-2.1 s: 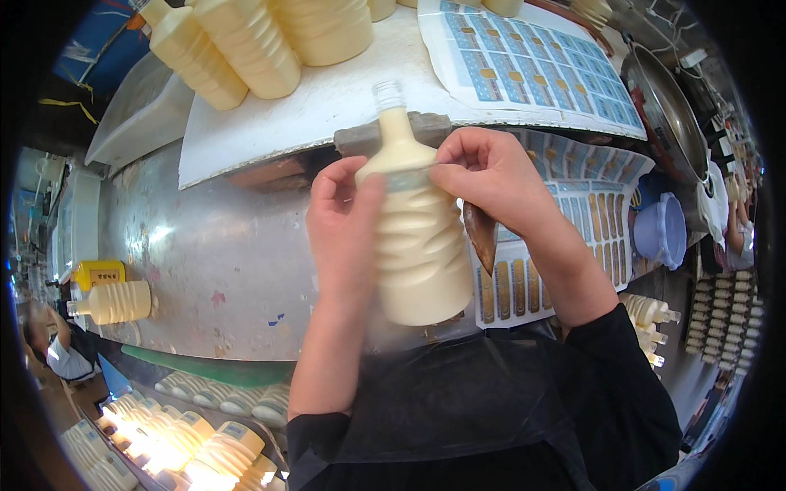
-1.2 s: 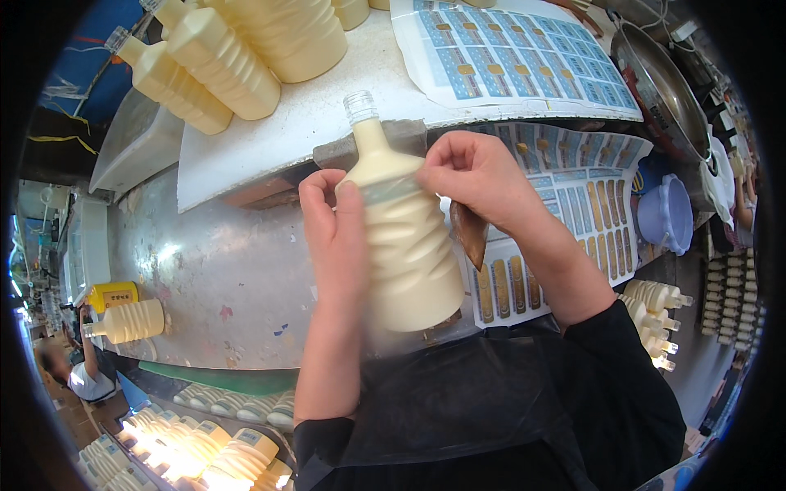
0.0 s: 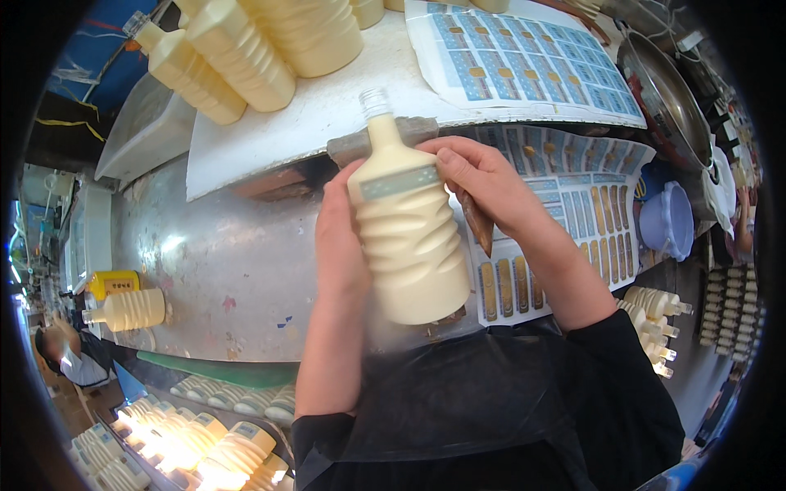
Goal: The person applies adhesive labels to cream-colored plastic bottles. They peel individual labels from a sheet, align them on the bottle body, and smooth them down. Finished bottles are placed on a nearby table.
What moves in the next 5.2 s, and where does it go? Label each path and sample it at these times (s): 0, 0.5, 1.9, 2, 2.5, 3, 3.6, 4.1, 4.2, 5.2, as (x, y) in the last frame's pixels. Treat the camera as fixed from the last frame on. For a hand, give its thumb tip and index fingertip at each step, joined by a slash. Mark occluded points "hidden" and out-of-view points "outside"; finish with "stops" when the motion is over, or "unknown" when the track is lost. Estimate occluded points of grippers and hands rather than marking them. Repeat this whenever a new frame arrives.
brown flat scraper: (476, 221) (466, 231) (469, 238) (472, 235) (475, 269) (481, 249) (474, 237) (475, 237) (474, 237) (483, 228)
left hand: (337, 178)/(364, 160) (356, 176)/(370, 162) (373, 173)/(361, 164) (362, 172)/(360, 163) (320, 187)/(364, 171) (317, 189)/(372, 169) (355, 182)/(368, 168) (354, 182)/(368, 167) (354, 181)/(369, 167) (371, 185)/(369, 166)
right hand: (429, 160)/(418, 157) (420, 166)/(411, 159) (428, 165)/(406, 156) (432, 162)/(407, 155) (456, 195)/(438, 166) (448, 180)/(431, 158) (426, 173)/(427, 160) (427, 171)/(428, 159) (427, 171)/(427, 157) (443, 165)/(436, 154)

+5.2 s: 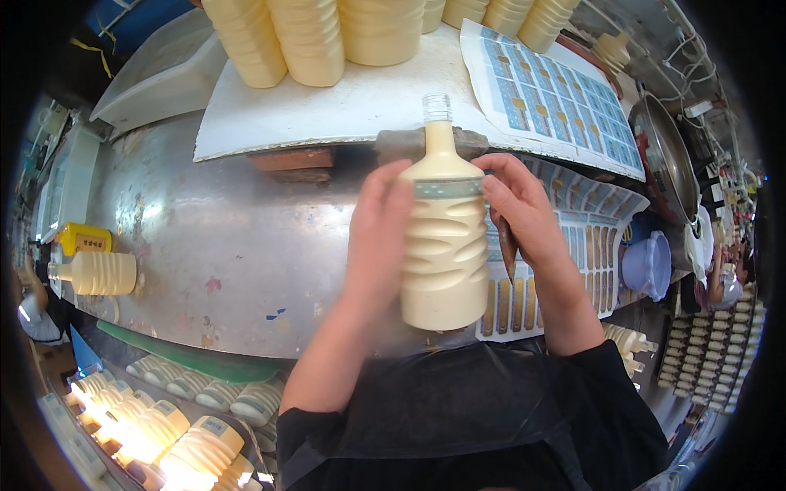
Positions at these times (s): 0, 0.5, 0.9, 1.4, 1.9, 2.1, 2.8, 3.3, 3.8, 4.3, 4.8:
brown flat scraper: (506, 245) (501, 246) (503, 246) (503, 244) (502, 245) (501, 242) (496, 253) (486, 254) (495, 251) (485, 255) (487, 254)
blue patterned strip label: (447, 189) (446, 190) (444, 190) (446, 189) (445, 188) (446, 187) (433, 188) stops
left hand: (410, 184)/(404, 166) (409, 176)/(412, 166) (394, 180)/(405, 167) (409, 185)/(409, 169) (393, 183)/(404, 170) (388, 190)/(400, 177) (414, 196)/(389, 163) (407, 180)/(394, 166) (399, 192)/(385, 165) (407, 178)/(396, 159) (418, 176)/(395, 160)
right hand: (482, 180)/(472, 169) (474, 181)/(471, 171) (472, 182)/(473, 171) (475, 181)/(473, 170) (474, 180)/(472, 168) (482, 175)/(473, 164) (470, 181)/(461, 168) (460, 179)/(458, 172) (473, 178)/(454, 167) (460, 182)/(453, 172) (458, 180)/(453, 171)

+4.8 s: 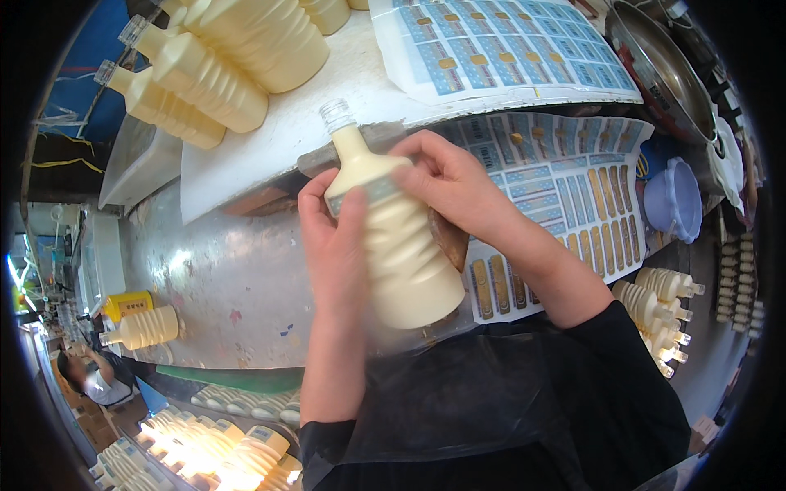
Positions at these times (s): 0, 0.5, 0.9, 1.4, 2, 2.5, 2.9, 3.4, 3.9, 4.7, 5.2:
brown flat scraper: (451, 241) (466, 225) (451, 233) (446, 174) (450, 189) (401, 201) (342, 217) (308, 153) (406, 126) (402, 137) (386, 137)
left hand: (351, 185)/(335, 174) (326, 205)/(339, 182) (329, 196)/(359, 182) (317, 206)/(365, 188) (345, 203)/(367, 190) (417, 235)/(360, 195) (416, 237)/(360, 199) (424, 239)/(366, 200) (379, 220)/(335, 188) (333, 197)/(359, 184) (322, 201)/(370, 186)
right hand: (393, 176)/(395, 164) (416, 156)/(407, 154) (386, 181)/(405, 159) (437, 140)/(423, 138) (449, 169)/(451, 151) (388, 255)/(363, 242) (376, 255)/(344, 244) (335, 154)/(323, 109) (412, 131)/(403, 87) (411, 139)/(404, 100) (394, 134)/(385, 93)

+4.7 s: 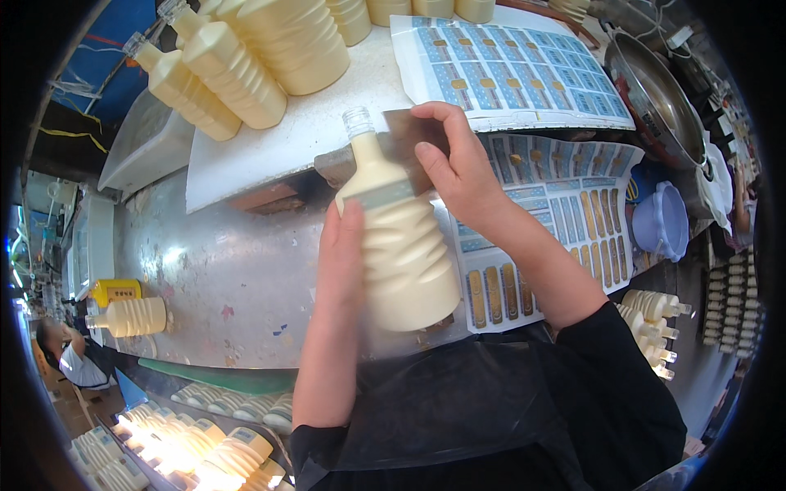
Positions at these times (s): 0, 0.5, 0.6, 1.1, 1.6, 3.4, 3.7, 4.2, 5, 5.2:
brown flat scraper: (414, 147) (401, 145) (369, 149) (410, 142) (417, 144) hidden hidden hidden hidden hidden
blue patterned strip label: (381, 195) (382, 193) (372, 194) (392, 189) (381, 191) (372, 177) (371, 177) (380, 177) (365, 184) (362, 187)
left hand: (343, 198)/(367, 189) (332, 200)/(378, 191) (334, 200)/(382, 189) (355, 192)/(380, 188) (381, 235)/(368, 212) (395, 290)/(343, 249) (395, 289)/(343, 250) (403, 293)/(355, 251) (389, 303)/(342, 264) (390, 304)/(342, 265)
right hand: (423, 150)/(419, 114) (409, 143)/(404, 105) (382, 147)/(377, 110) (422, 143)/(414, 106) (428, 144)/(424, 105) (504, 305)/(505, 296) (480, 338)/(476, 310) (491, 333)/(485, 323) (573, 135)/(577, 110) (579, 135)/(578, 117)

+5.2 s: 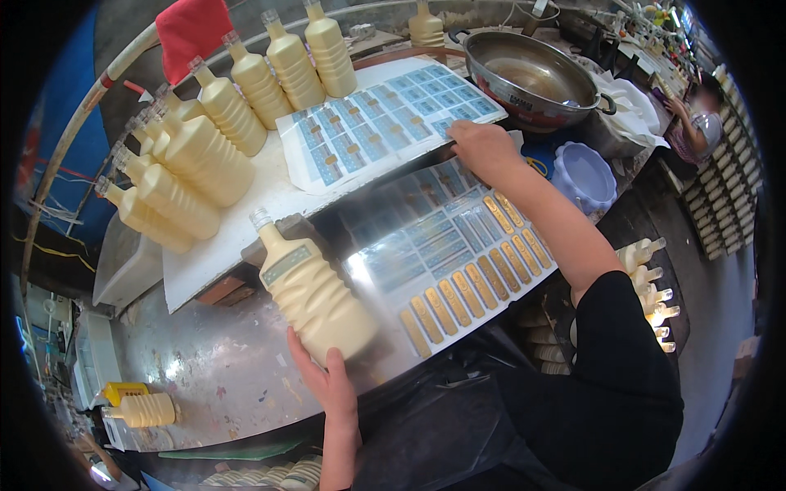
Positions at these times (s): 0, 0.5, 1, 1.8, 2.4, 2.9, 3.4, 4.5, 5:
brown flat scraper: hidden (463, 228) (443, 277) (408, 350) (410, 349) (406, 353) stops
blue square barcode label: (445, 128) (416, 194) (337, 338) (346, 333) stops
left hand: (333, 349)/(291, 328) (336, 352)/(296, 331) (331, 332)/(299, 316) (333, 336)/(298, 319) (335, 336)/(298, 319) (334, 337)/(298, 320) (336, 341)/(298, 319) (346, 343)/(297, 320) (348, 339)/(298, 320)
right hand: (460, 150)/(453, 135) (420, 194)/(415, 191) (375, 328)/(355, 333) (359, 323)/(363, 279) (360, 320)/(362, 278) (357, 325)/(362, 281) stops

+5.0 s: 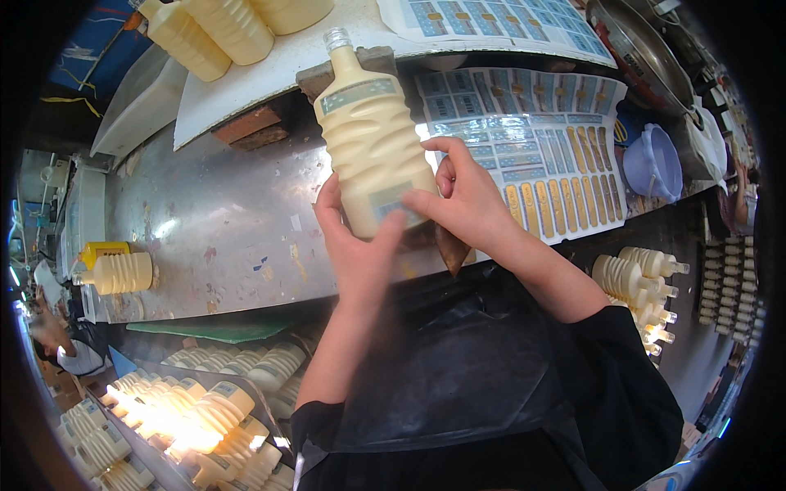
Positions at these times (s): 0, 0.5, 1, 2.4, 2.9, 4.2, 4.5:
brown flat scraper: (452, 252) (413, 167) (417, 196) (434, 192) (408, 186) hidden (528, 280)
left hand: (398, 213)/(338, 176) (392, 213)/(337, 179) (363, 188)/(332, 173) (393, 206)/(336, 179) (387, 218)/(330, 185) (441, 243)/(441, 218) (477, 252)/(483, 231)
right hand: (409, 196)/(427, 150) (424, 172)/(418, 150) (427, 203)/(429, 167) (445, 192)/(443, 167) (424, 197)/(413, 171) (506, 258)/(504, 244) (506, 244)/(507, 241)

